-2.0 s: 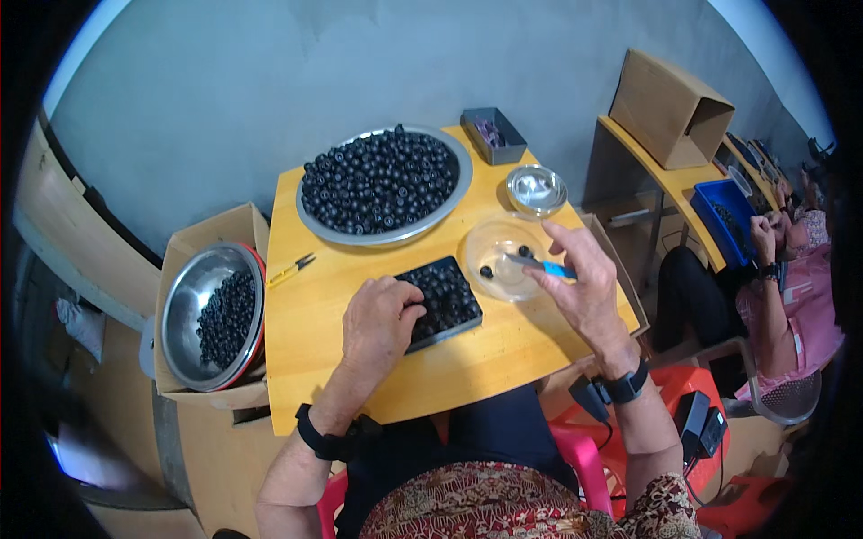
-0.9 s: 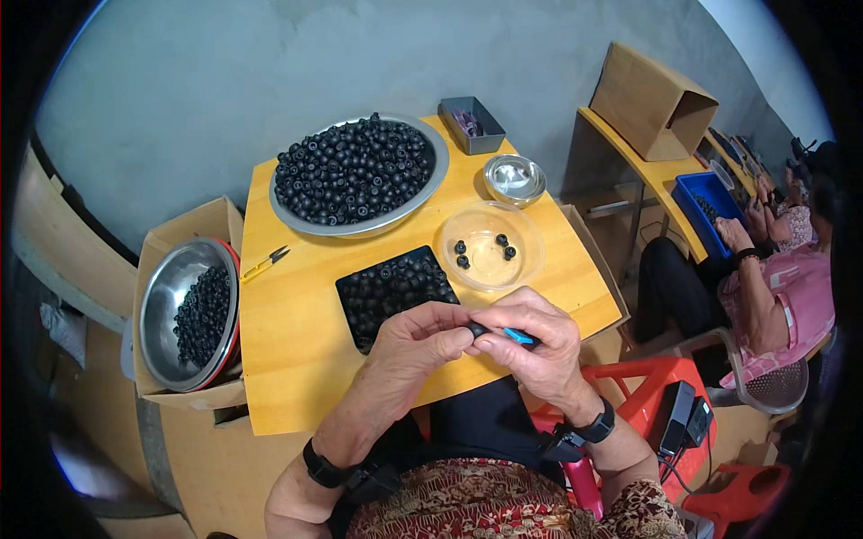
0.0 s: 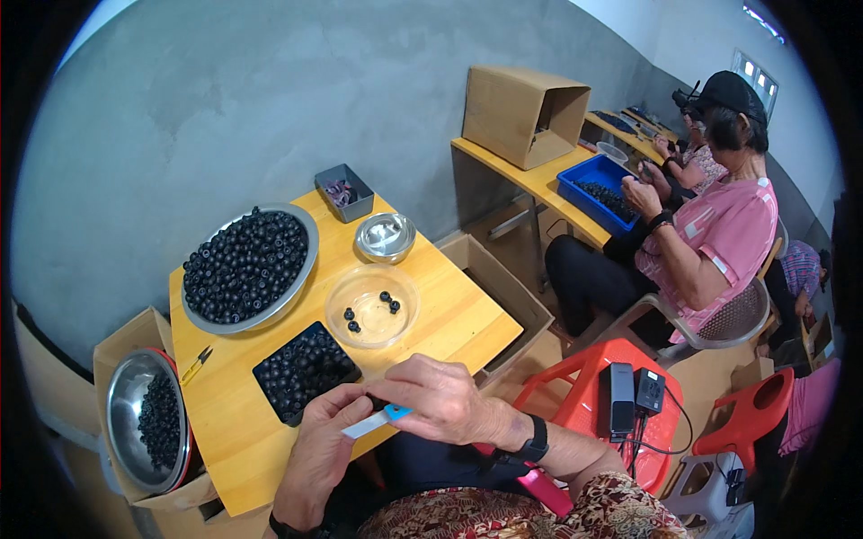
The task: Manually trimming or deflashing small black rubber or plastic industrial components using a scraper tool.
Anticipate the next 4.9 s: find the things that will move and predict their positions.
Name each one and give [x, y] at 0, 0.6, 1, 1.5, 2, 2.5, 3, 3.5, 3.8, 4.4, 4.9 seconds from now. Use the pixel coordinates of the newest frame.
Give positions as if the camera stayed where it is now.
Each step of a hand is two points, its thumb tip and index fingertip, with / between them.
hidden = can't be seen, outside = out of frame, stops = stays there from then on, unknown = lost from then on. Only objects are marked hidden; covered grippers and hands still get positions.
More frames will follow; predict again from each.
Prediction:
scraper knife with blue collar: [394, 412] [401, 404] [404, 406] [424, 411] [422, 433] [423, 424] [414, 407] [424, 414] [423, 422] [417, 415] [415, 405]
small black rubber cap: [376, 402] [381, 394] [381, 399] [393, 398] [392, 409] [394, 408] [388, 400] [395, 402] [393, 402] [391, 397] [389, 388]
left hand: [361, 396]/[372, 389] [367, 390]/[376, 383] [376, 404]/[380, 391] [376, 400]/[392, 393] [391, 412]/[399, 402] [394, 409]/[405, 400] [388, 399]/[395, 390] [396, 408]/[399, 395] [399, 411]/[390, 393] [397, 406]/[399, 393] [376, 392]/[377, 376]
right hand: [390, 415]/[373, 384] [390, 403]/[376, 375] [396, 408]/[377, 384] [393, 408]/[392, 385] [399, 419]/[393, 395] [408, 417]/[392, 393] [398, 405]/[381, 385] [398, 411]/[403, 389] [404, 416]/[393, 395] [405, 408]/[388, 391] [398, 395]/[393, 375]

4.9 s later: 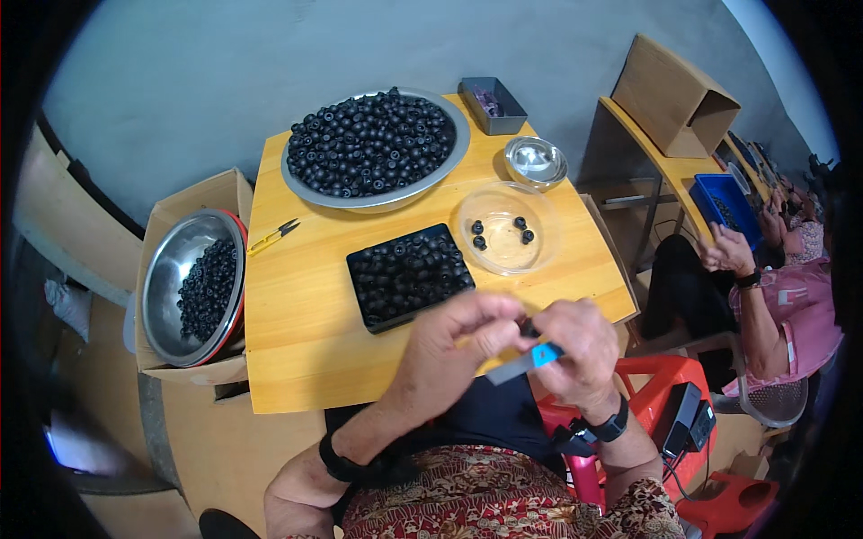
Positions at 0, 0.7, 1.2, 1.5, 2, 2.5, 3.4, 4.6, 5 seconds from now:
scraper knife with blue collar: [542, 354] [558, 280] [523, 337] [530, 329] [542, 333] [531, 355] [525, 366] [533, 296] [513, 339]
small black rubber cap: [529, 327] [487, 224] stops
small black rubber cap: hidden [409, 245] [490, 314] [492, 319] [503, 331] [498, 339] [500, 344] [497, 216] [497, 216]
left hand: [505, 326]/[508, 308] [404, 256]/[409, 241] [483, 323]/[485, 308] [484, 330]/[487, 309] [493, 343]/[500, 317] [488, 344]/[489, 321] [496, 351]/[477, 288] [438, 276]/[438, 260] [480, 334]/[479, 288]
right hand: [522, 336]/[538, 313] [542, 279]/[543, 253] [501, 341]/[498, 314] [507, 337]/[504, 311] [507, 341]/[511, 327] [509, 357]/[507, 322] [500, 365]/[498, 332] [511, 297]/[513, 265] [491, 355]/[480, 318]

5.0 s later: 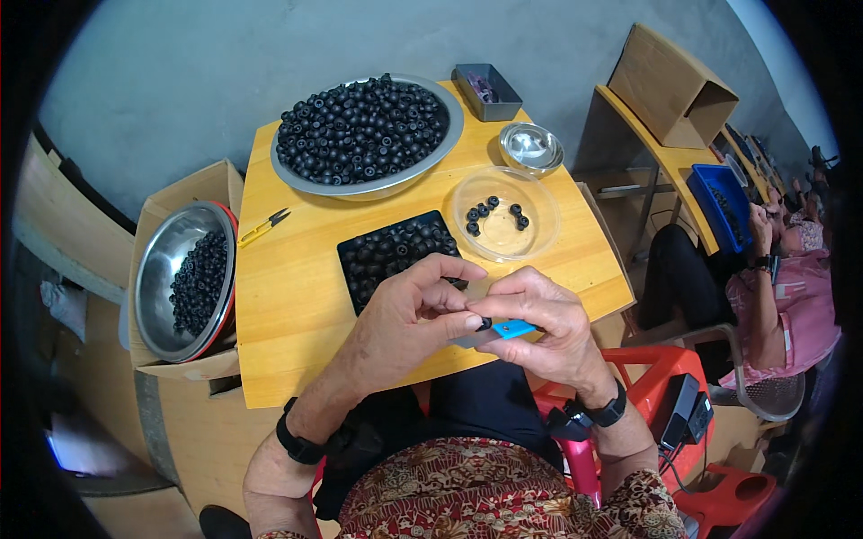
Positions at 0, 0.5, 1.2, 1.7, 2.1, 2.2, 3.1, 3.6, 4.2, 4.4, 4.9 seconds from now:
scraper knife with blue collar: [510, 329] [516, 345] [512, 349] [526, 334] [548, 371] [549, 364] [523, 281] [509, 284] [508, 300] [515, 305] [513, 316]
small black rubber cap: [483, 323] [492, 336] [491, 337] [495, 326] [509, 344] [510, 335] [505, 204] stops
small black rubber cap: hidden hidden hidden hidden hidden hidden hidden hidden [472, 279] [478, 287] [488, 307]
left hand: [476, 323]/[475, 275] [489, 338]/[479, 272] [486, 339]/[467, 262] [485, 319]/[471, 271] [459, 302]/[461, 273] [442, 291]/[441, 263] [424, 277]/[426, 264] [426, 287]/[439, 274] [458, 288]/[464, 269] [464, 290]/[472, 271] [471, 309]/[473, 292]
right hand: [487, 345]/[476, 306] [497, 353]/[486, 317] [497, 353]/[488, 321] [499, 350]/[497, 309] [498, 360]/[512, 324] [499, 353]/[514, 319] [511, 282]/[505, 260] [496, 285]/[489, 266] [485, 308]/[482, 273] [496, 309]/[494, 277] [493, 324]/[490, 290]

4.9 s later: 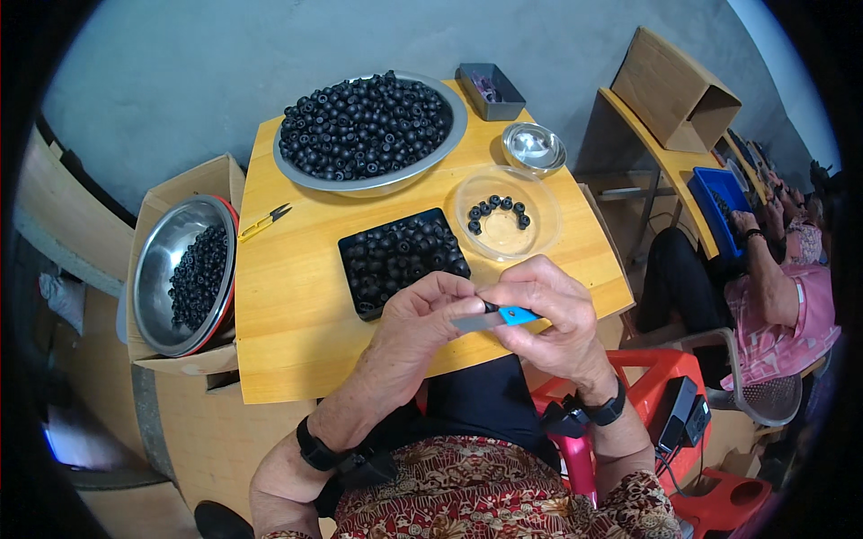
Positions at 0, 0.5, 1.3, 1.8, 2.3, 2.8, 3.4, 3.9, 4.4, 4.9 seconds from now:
scraper knife with blue collar: [514, 315] [518, 320] [519, 332] [545, 273] [547, 245] [505, 311] [507, 329] [508, 332] [528, 348] [536, 391]
small black rubber cap: [489, 306] [493, 305] [498, 317] [526, 252] [505, 229] stops
small black rubber cap: hidden hidden hidden hidden hidden [476, 287] [481, 320] [484, 322] [505, 322] [523, 342]
small black rubber cap: hidden hidden hidden hidden [460, 244] [482, 264] stops
left hand: [471, 307]/[473, 291] [483, 315]/[490, 295] [490, 315]/[501, 300] [404, 268]/[413, 256] [453, 275]/[464, 258] [479, 298]/[474, 283] [472, 321]/[464, 273] [483, 334]/[465, 270] [502, 338]/[503, 312] [518, 359]/[524, 328]
right hand: [494, 323]/[491, 288] [497, 328]/[499, 293] [496, 337]/[506, 303] [517, 267]/[532, 238] [534, 247]/[537, 228] [498, 311]/[487, 285] [489, 334]/[482, 303] [484, 343]/[483, 308] [511, 338]/[511, 306] [534, 365]/[532, 347]

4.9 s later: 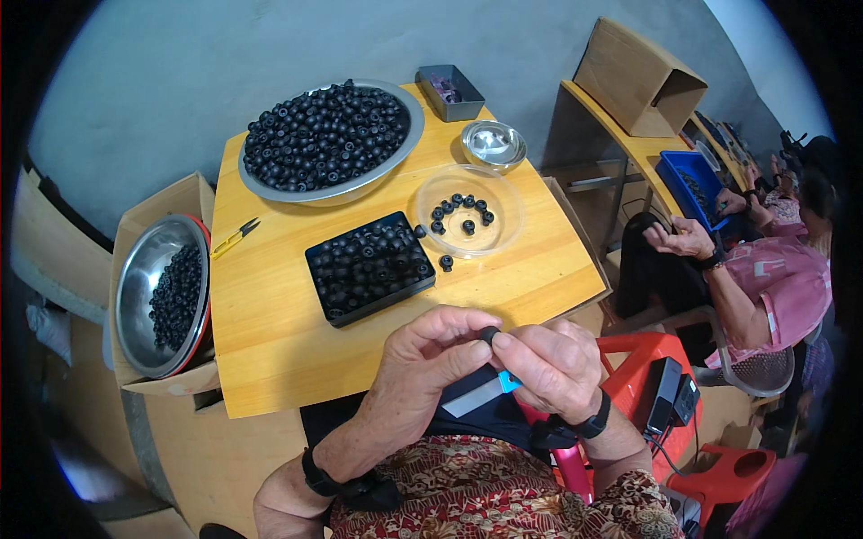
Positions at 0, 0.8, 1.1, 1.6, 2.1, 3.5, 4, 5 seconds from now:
scraper knife with blue collar: [507, 383] [541, 373] [543, 339] [538, 339] [516, 346] [516, 348] [514, 354] [539, 384]
small black rubber cap: [489, 336] [488, 334] [495, 339] [496, 342] [495, 345] [497, 348] [496, 353] [496, 345]
left hand: [485, 352]/[488, 321] [479, 340]/[488, 323] [482, 342]/[494, 329] [483, 345]/[495, 334] [483, 346]/[492, 339] [483, 350]/[488, 343] [489, 357]/[483, 354] [486, 350]/[487, 342]
right hand: [505, 357]/[497, 339] [512, 379]/[532, 340] [537, 349]/[550, 325] [531, 356]/[542, 335] [518, 369]/[524, 338] [517, 367]/[522, 340] [512, 370]/[521, 347] [509, 367]/[522, 326]

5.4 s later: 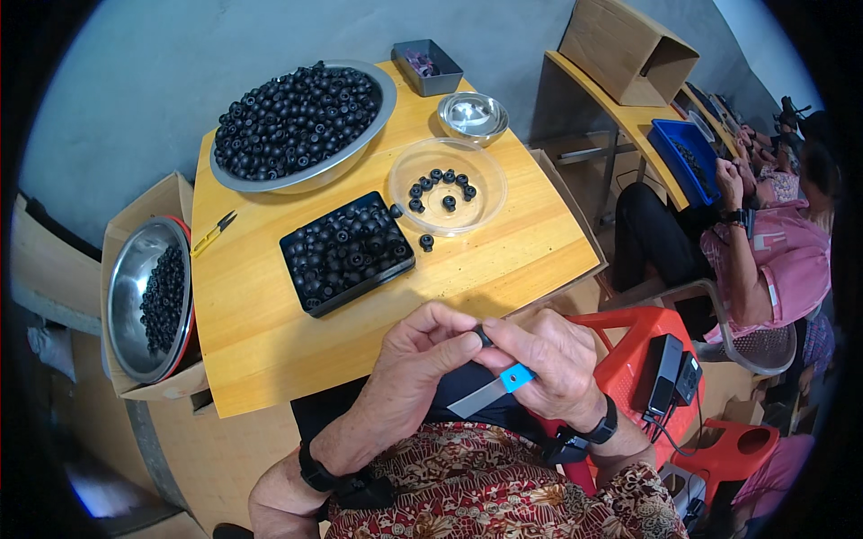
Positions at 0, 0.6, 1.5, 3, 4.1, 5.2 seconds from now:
scraper knife with blue collar: [512, 379] [528, 334] [501, 339] [497, 348] [549, 325] [510, 361]
left hand: [471, 338]/[473, 327] [467, 334]/[474, 313] [460, 337]/[473, 328] [462, 341]/[473, 335] [457, 329]/[458, 325] [457, 323]/[456, 323]
right hand: [482, 354]/[491, 320] [512, 350]/[530, 326] [501, 360]/[506, 327] [496, 369]/[500, 332] [514, 338]/[537, 288] [479, 343]/[484, 316]

